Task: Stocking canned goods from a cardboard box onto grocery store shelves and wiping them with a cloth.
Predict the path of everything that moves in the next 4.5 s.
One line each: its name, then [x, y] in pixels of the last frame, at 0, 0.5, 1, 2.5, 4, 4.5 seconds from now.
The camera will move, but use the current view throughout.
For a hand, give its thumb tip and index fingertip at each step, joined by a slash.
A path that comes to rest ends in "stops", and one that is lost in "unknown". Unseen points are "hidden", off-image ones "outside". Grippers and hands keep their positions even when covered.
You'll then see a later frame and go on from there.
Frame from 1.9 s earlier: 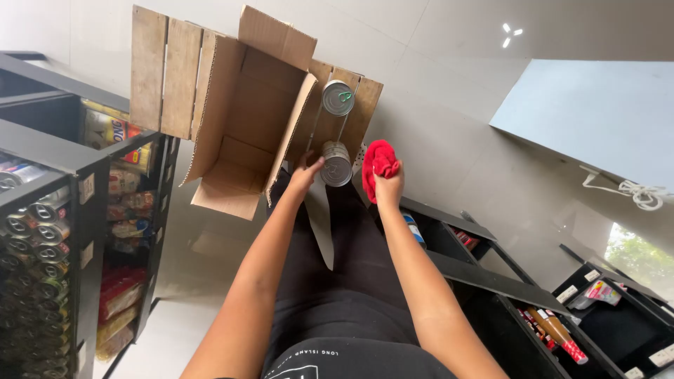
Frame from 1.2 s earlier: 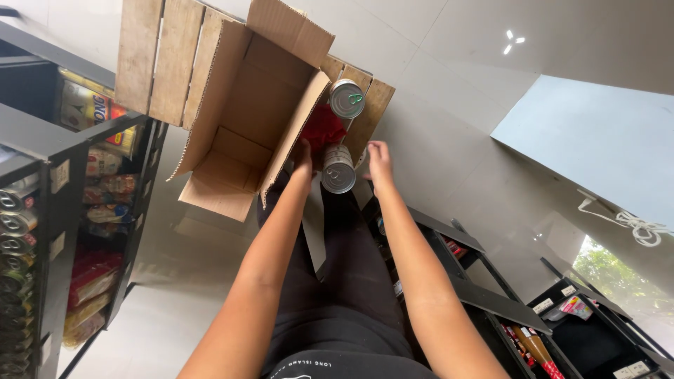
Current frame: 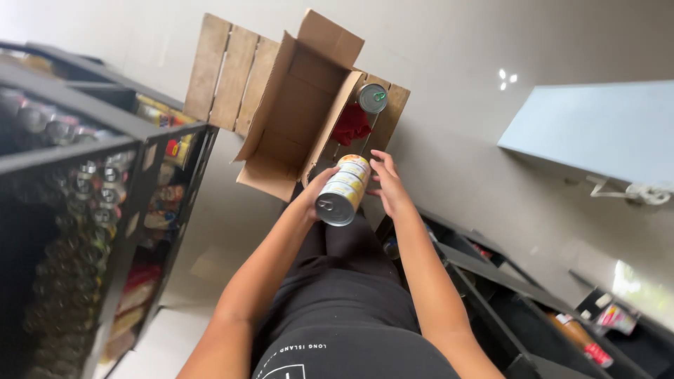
pair of white and yellow tuna cans: [338, 201] [245, 294] outside outside outside outside
pair of white and yellow tuna cans: [351, 174] [232, 246] outside outside outside outside
left hand: [341, 163]/[350, 177] [220, 243]/[253, 233] [114, 352]/[136, 317] outside outside outside
right hand: [371, 158]/[370, 151] [258, 247]/[257, 214] outside outside outside unknown

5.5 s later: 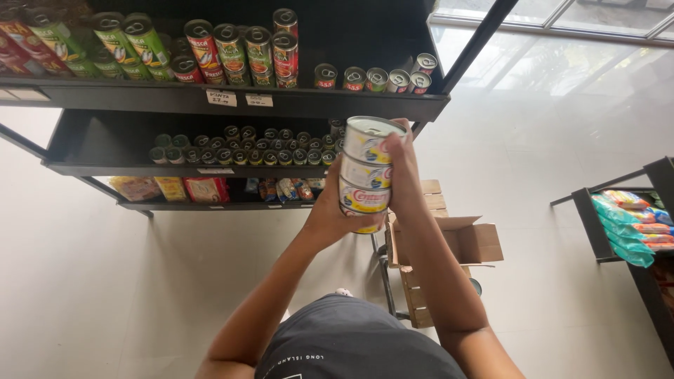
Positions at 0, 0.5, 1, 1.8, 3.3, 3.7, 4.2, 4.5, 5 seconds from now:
pair of white and yellow tuna cans: [370, 152] [372, 158] [357, 140] [293, 158] [70, 184] [63, 173] [35, 172] [53, 170] [95, 154]
pair of white and yellow tuna cans: [362, 206] [361, 212] [345, 196] [294, 211] [66, 212] [58, 198] [22, 195] [39, 191] [86, 168]
left hand: [384, 219]/[348, 147] [368, 201]/[349, 152] [360, 184]/[336, 143] [306, 203]/[285, 167] [79, 216]/[53, 196] [69, 197]/[49, 182] [33, 199]/[31, 180] [51, 198]/[52, 176] [102, 183]/[95, 155]
right hand: [399, 131]/[390, 125] [395, 156]/[375, 111] [358, 139]/[368, 104] [322, 141]/[286, 108] [96, 176]/[92, 167] [80, 160]/[80, 156] [49, 162]/[53, 156] [57, 162]/[64, 151] [93, 146]/[96, 136]

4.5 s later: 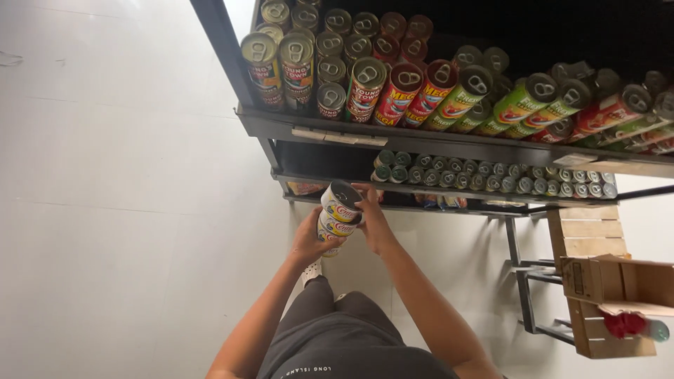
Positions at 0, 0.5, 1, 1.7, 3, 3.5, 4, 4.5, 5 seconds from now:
pair of white and yellow tuna cans: [341, 205] [355, 176] [358, 164] [357, 160] [356, 168] [354, 166] [358, 173] [365, 169] hidden
pair of white and yellow tuna cans: [332, 232] [344, 191] [352, 187] [354, 177] [352, 182] [352, 181] [354, 187] [372, 180] hidden
left hand: [347, 242]/[330, 208] [356, 207]/[342, 171] [359, 186]/[352, 157] [365, 191]/[357, 152] [354, 189]/[346, 162] [357, 186]/[342, 159] [357, 198]/[340, 172] [424, 287]/[432, 277] [530, 351]/[545, 347]
right hand: [354, 200]/[352, 182] [365, 169]/[367, 157] [375, 157]/[370, 144] [369, 153]/[365, 144] [351, 183]/[359, 156] [356, 180]/[369, 163] [381, 212]/[385, 202] [452, 320]/[457, 314] outside

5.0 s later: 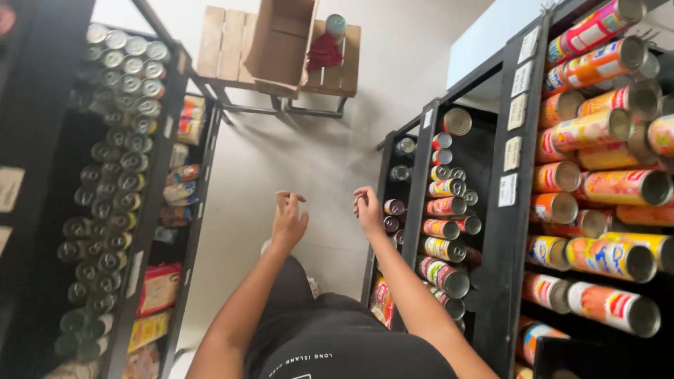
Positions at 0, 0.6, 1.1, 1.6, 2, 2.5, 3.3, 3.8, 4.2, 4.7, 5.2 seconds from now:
red cloth: [324, 53] [324, 53] [324, 53] [324, 53] [324, 53] [324, 53] [353, 56] outside outside outside outside
pair of cans with orange and white labels: [335, 25] [335, 25] [335, 25] [347, 14] [346, 29] outside outside outside outside outside outside
left hand: [305, 216]/[302, 204] [338, 129]/[337, 124] [349, 68]/[347, 58] [347, 53]/[336, 55] [345, 44]/[335, 56] [366, 22]/[355, 17] outside/[329, 10] outside outside outside outside
right hand: [360, 201]/[354, 196] [394, 121]/[390, 118] [366, 67]/[369, 65] [328, 49]/[337, 35] [336, 58]/[340, 50] [354, 11]/[352, 20] [358, 52]/[354, 50] outside outside outside outside

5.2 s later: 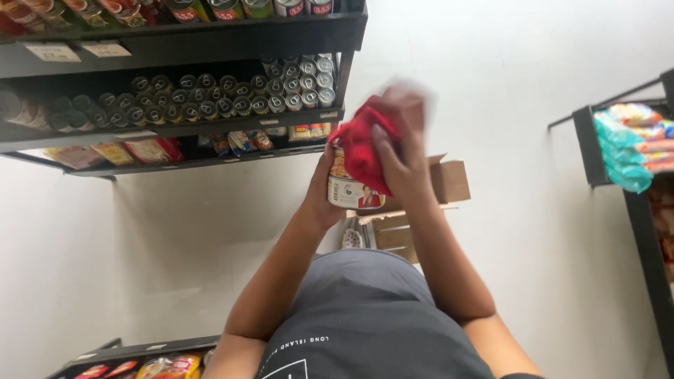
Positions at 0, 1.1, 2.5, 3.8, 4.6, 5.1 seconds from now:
red cloth: [369, 142] [375, 184] [266, 205] [100, 249] [61, 229] outside
pair of cans with orange and white labels: [353, 182] [368, 213] [269, 244] [170, 260] [157, 260] [113, 276]
left hand: [327, 150]/[354, 148] [385, 198]/[382, 166] [212, 232]/[262, 219] [124, 242]/[169, 230] [121, 246]/[159, 235] [67, 254]/[111, 242]
right hand: [379, 126]/[404, 90] [370, 184]/[366, 178] [262, 203]/[269, 199] [146, 274]/[130, 239] [110, 239]/[110, 226] [38, 282]/[29, 230]

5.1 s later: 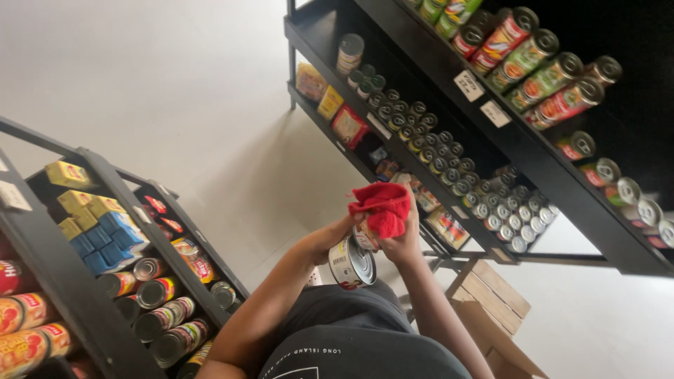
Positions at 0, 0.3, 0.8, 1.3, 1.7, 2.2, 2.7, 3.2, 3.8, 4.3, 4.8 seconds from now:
red cloth: [383, 207] [363, 169] [295, 60] [273, 30] [274, 41] [299, 52] [311, 53] [304, 33] [303, 48] [283, 32] outside
pair of white and yellow tuna cans: [351, 48] [351, 48] [351, 48] [351, 48] [351, 48] [351, 48] [351, 29] [339, 3] [335, 29] outside outside
pair of cans with orange and white labels: [356, 251] [330, 218] [272, 127] [248, 42] [253, 31] [281, 44] [294, 44] [288, 27] [288, 44] [276, 25] [260, 60]
left hand: [356, 210]/[376, 228] [321, 198]/[340, 205] [245, 102]/[276, 107] [234, 17]/[260, 43] [255, 8]/[264, 32] [284, 24]/[292, 42] [294, 22]/[306, 45] [288, 4]/[304, 28] [286, 23]/[295, 40] [273, 1]/[290, 27] [263, 29]/[277, 54]
right hand: [359, 227]/[383, 189] [364, 167]/[362, 173] [289, 53]/[287, 47] [275, 17]/[274, 10] [295, 41]/[300, 41] [340, 53]/[368, 45] [337, 43]/[365, 30] [328, 20]/[357, 15] [327, 46]/[347, 42] [291, 8]/[288, 15] outside

